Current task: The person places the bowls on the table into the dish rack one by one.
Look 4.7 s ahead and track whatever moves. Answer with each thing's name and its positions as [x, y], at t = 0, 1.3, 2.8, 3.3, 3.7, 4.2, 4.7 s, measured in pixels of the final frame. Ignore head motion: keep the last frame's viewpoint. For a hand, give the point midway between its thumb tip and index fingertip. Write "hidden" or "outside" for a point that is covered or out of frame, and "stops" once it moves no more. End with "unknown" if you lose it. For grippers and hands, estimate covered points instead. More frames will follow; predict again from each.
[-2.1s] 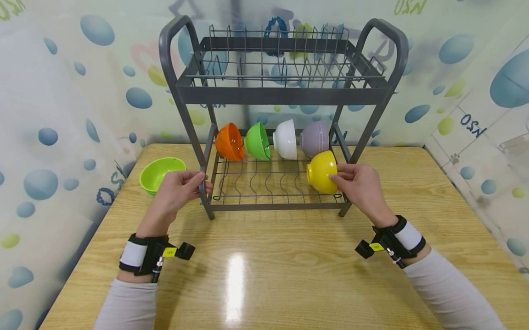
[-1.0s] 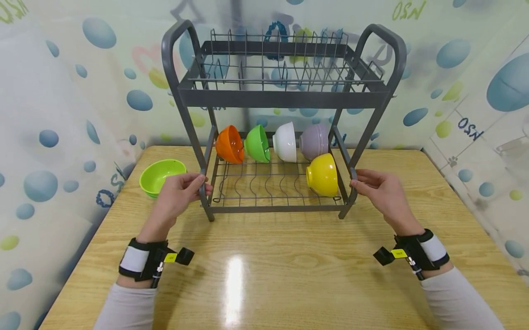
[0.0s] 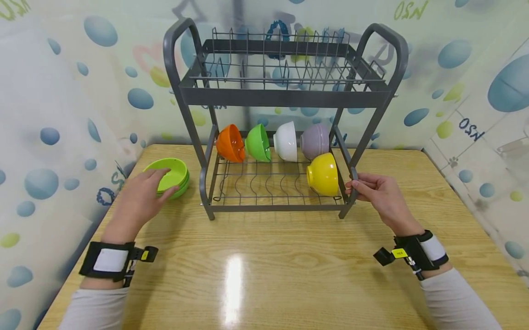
lime green plastic bowl: [169, 172] [165, 173] [202, 179] [243, 189] [264, 196] [278, 201] [279, 201]
left hand: [168, 179] [164, 192] [193, 199] [231, 209] [249, 215] [262, 221] [265, 222]
right hand: [346, 181] [347, 180] [347, 181] [347, 181] [349, 179] [318, 198] [295, 218]

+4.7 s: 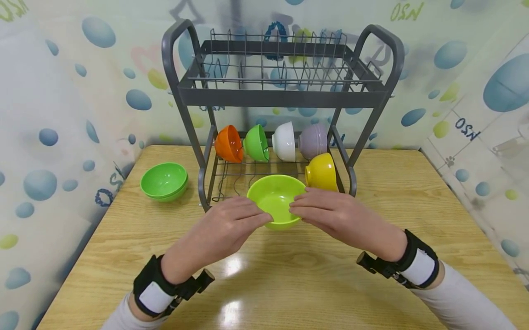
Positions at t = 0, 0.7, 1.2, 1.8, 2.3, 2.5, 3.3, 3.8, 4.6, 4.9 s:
lime green plastic bowl: [277, 200] [281, 190] [281, 174] [286, 156] [289, 159] [289, 164] [288, 172] stops
left hand: [263, 222] [221, 181] [192, 168] [202, 173] [203, 175] stops
right hand: [294, 218] [296, 209] [299, 186] [299, 165] [298, 162] [298, 165] [295, 172] [295, 173] [291, 174] [291, 174]

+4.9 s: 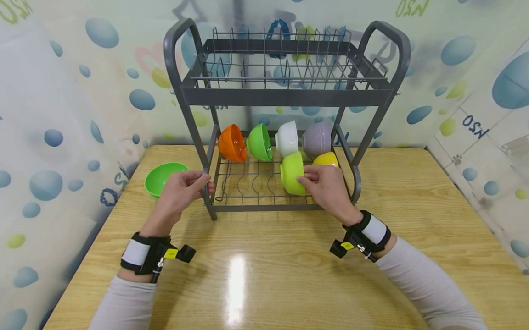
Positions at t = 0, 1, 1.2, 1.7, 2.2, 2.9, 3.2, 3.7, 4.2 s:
left hand: [207, 178] [206, 178] [206, 178] [206, 178] [196, 173] [171, 188] [173, 195] [167, 199] [165, 199]
right hand: [294, 173] [330, 165] [348, 167] [352, 175] stops

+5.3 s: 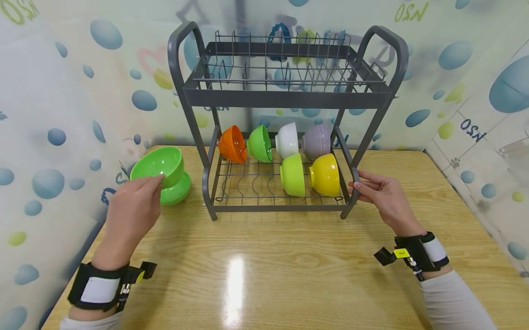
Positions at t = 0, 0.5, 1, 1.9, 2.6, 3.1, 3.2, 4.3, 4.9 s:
green plastic bowl: [159, 167] [171, 176] [208, 183] [252, 198] [266, 206] [268, 208] [267, 208] [257, 196] [253, 168]
left hand: [157, 181] [168, 192] [201, 206] [241, 223] [254, 230] [255, 232] [255, 231] [194, 171] [203, 176]
right hand: [352, 178] [351, 177] [352, 177] [344, 182] [290, 216] [286, 224] [285, 224] [277, 213] [268, 179]

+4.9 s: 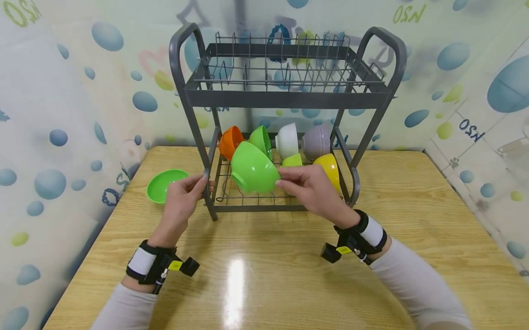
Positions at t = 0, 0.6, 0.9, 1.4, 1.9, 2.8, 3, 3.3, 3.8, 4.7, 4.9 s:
right hand: [269, 179] [267, 164] [267, 166] [266, 172] [266, 175] [261, 175] [261, 175] [261, 176] [260, 176] [256, 179] [257, 180]

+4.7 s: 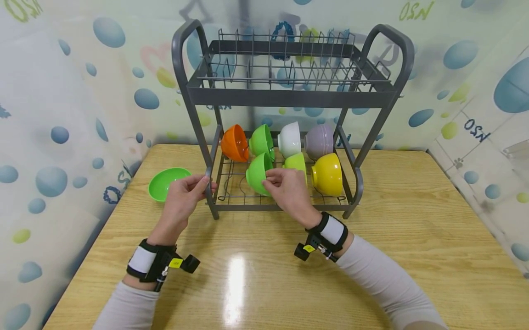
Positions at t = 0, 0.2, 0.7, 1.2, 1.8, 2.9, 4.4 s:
left hand: [207, 178] [207, 178] [206, 178] [207, 178] [207, 179] [164, 180] [172, 204]
right hand: [259, 179] [259, 179] [269, 175] [345, 168] [356, 174] [354, 178] unknown

